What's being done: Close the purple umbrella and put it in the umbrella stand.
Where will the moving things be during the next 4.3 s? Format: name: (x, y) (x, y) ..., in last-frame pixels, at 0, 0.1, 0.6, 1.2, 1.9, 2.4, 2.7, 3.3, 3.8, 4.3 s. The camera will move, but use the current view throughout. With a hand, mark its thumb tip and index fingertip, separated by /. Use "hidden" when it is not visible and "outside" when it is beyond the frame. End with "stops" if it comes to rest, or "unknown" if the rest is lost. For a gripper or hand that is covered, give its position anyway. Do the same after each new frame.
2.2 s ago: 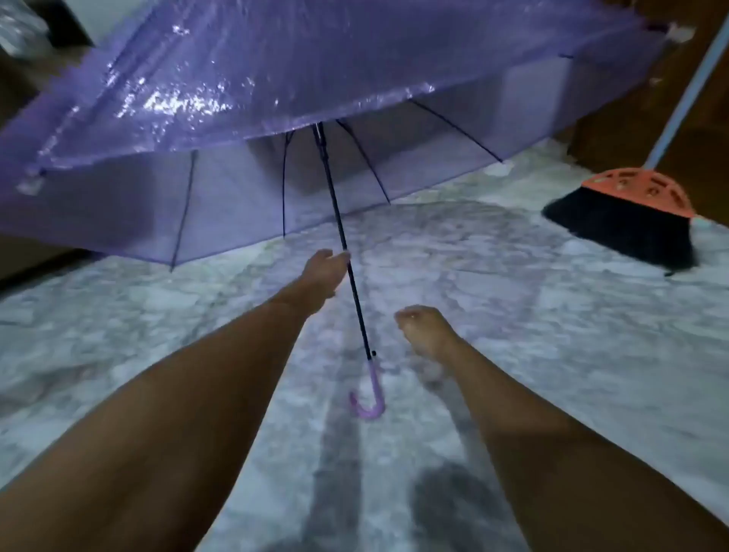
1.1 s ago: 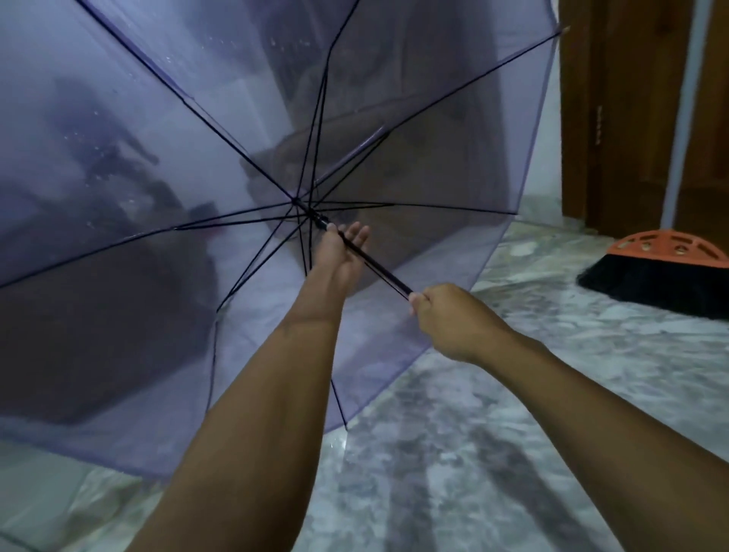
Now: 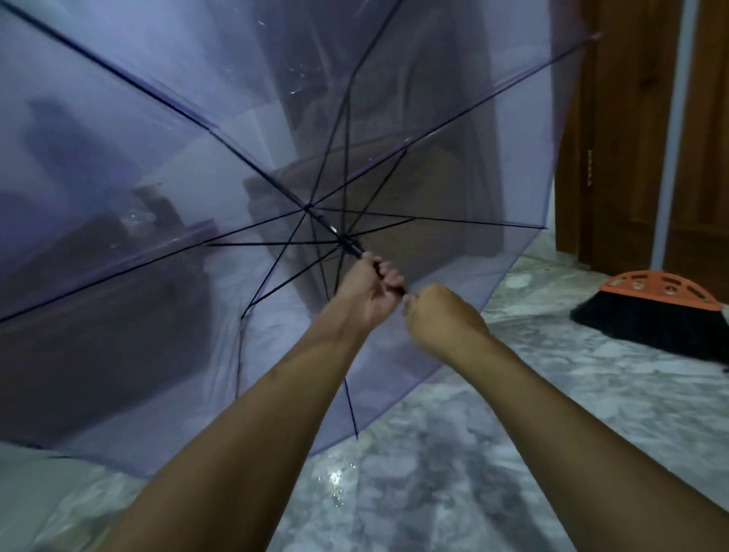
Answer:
purple umbrella: (330, 228) (332, 222) (286, 248) (323, 217) (402, 208) (404, 205) (411, 210) (404, 240) (359, 217) outside
left hand: (374, 260)/(374, 264) (381, 255)/(380, 260) (324, 264)/(323, 267) (347, 227)/(356, 237) (437, 236)/(452, 250) (452, 230)/(488, 253) (448, 234)/(479, 249) (390, 189)/(388, 235) (392, 206)/(393, 212) outside
right hand: (410, 298)/(418, 321) (406, 288)/(416, 308) (419, 316)/(430, 350) (409, 298)/(415, 322) (450, 255)/(446, 287) (458, 254)/(459, 279) (465, 250)/(455, 276) (467, 268)/(493, 308) (476, 237)/(497, 220) outside

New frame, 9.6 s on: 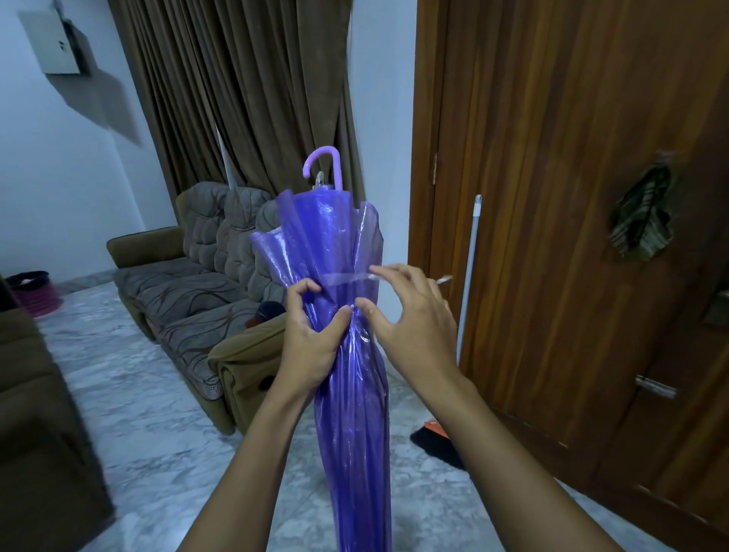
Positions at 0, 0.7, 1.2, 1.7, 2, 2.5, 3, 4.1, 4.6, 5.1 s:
purple umbrella: (347, 347) (345, 350) (354, 354) (355, 343) (344, 343) (349, 344) (364, 347) (352, 346) (346, 351) (351, 344)
left hand: (349, 305)/(325, 289) (339, 303)/(321, 271) (337, 306)/(330, 278) (332, 293)/(332, 271) (363, 323)/(329, 266) (345, 313)/(326, 269) (354, 310)/(352, 287) (351, 317)/(336, 283) (342, 330)/(342, 295) (345, 305)/(339, 280)
right hand: (360, 297)/(371, 265) (373, 310)/(372, 313) (368, 307)/(366, 315) (367, 292)/(369, 297) (362, 295)/(364, 300) (369, 288)/(368, 295) (379, 290)/(380, 296) (367, 290)/(361, 292) (358, 297)/(357, 300) (374, 284)/(373, 284)

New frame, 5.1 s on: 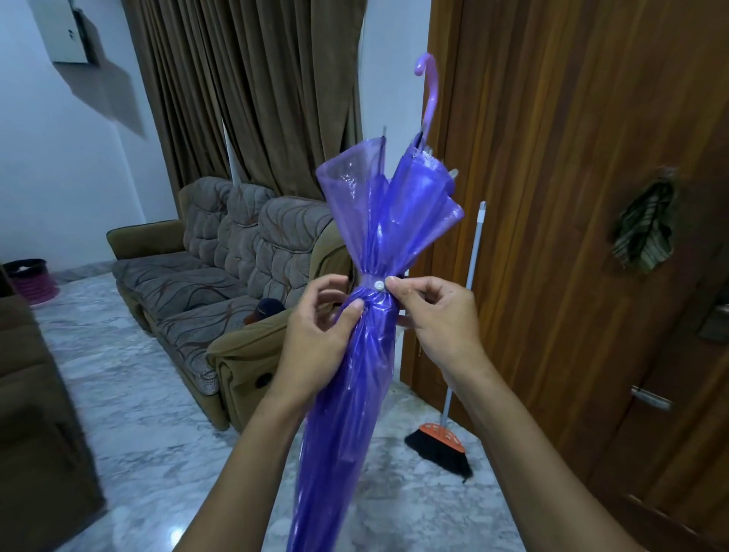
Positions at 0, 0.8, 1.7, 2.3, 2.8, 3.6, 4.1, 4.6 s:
purple umbrella: (364, 341) (367, 336) (377, 330) (368, 328) (378, 333) (385, 336) (369, 329) (366, 321)
left hand: (360, 303)/(356, 278) (390, 321)/(376, 272) (393, 326)/(387, 281) (403, 333)/(382, 268) (388, 334)/(381, 285) (384, 320)/(382, 286) (394, 328)/(381, 271) (374, 309)/(364, 269)
right hand: (390, 283)/(388, 284) (392, 295)/(389, 291) (411, 288)/(401, 295) (396, 284)/(397, 289) (407, 287)/(403, 296) (406, 293)/(412, 299) (408, 292)/(397, 292) (395, 277)/(385, 274)

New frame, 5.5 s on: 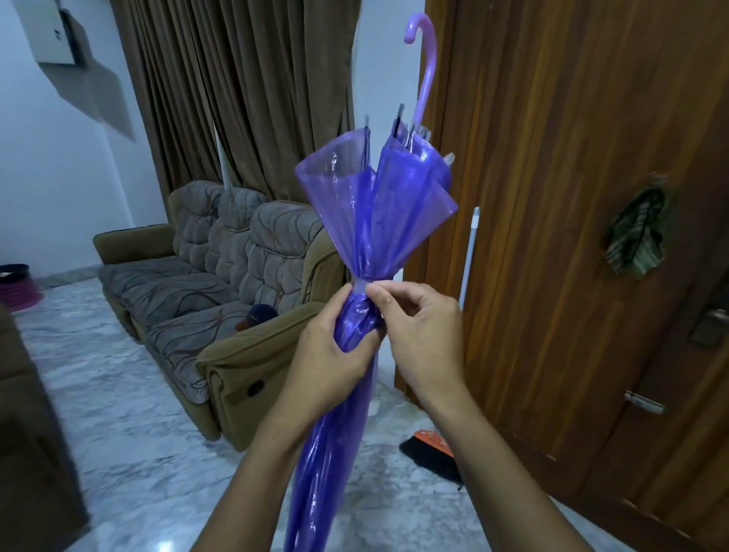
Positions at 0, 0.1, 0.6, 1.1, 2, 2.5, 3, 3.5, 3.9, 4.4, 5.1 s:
purple umbrella: (351, 330) (350, 331) (350, 335) (356, 334) (362, 345) (381, 348) (519, 375) outside outside outside outside
left hand: (385, 329)/(366, 274) (377, 327)/(363, 276) (363, 324)/(360, 285) (375, 322)/(365, 275) (380, 337)/(375, 294) (399, 338)/(381, 295) (501, 357)/(507, 332) outside outside outside outside
right hand: (374, 287)/(371, 281) (376, 289)/(370, 284) (386, 290)/(370, 286) (390, 290)/(379, 283) (390, 300)/(366, 303) (417, 303)/(388, 303) (520, 358)/(525, 333) outside outside outside outside

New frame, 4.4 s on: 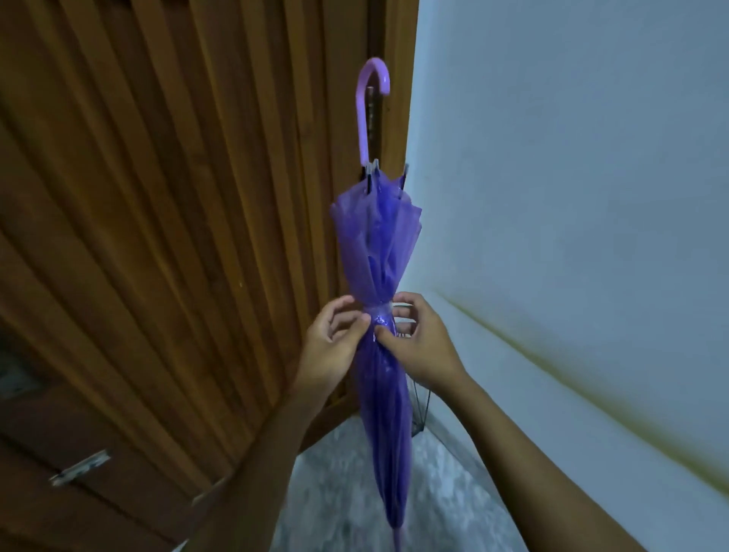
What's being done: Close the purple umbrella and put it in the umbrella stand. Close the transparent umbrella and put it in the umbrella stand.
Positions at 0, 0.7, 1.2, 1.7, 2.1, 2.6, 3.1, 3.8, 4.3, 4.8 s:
purple umbrella: (379, 324) (403, 234) (401, 309) (394, 345) (394, 348) (398, 346) (397, 348) (397, 348) hidden hidden
left hand: (365, 320)/(355, 299) (407, 225)/(398, 207) (404, 306)/(396, 298) (392, 347)/(392, 341) (395, 351)/(392, 350) (395, 353)/(388, 347) (368, 315)/(365, 311) (188, 480)/(178, 485) unknown
right hand: (374, 326)/(388, 299) (402, 264)/(406, 247) (400, 328)/(404, 321) (398, 351)/(398, 352) (399, 351)/(397, 352) (405, 345)/(405, 343) (389, 303)/(389, 301) (222, 427)/(213, 422) unknown

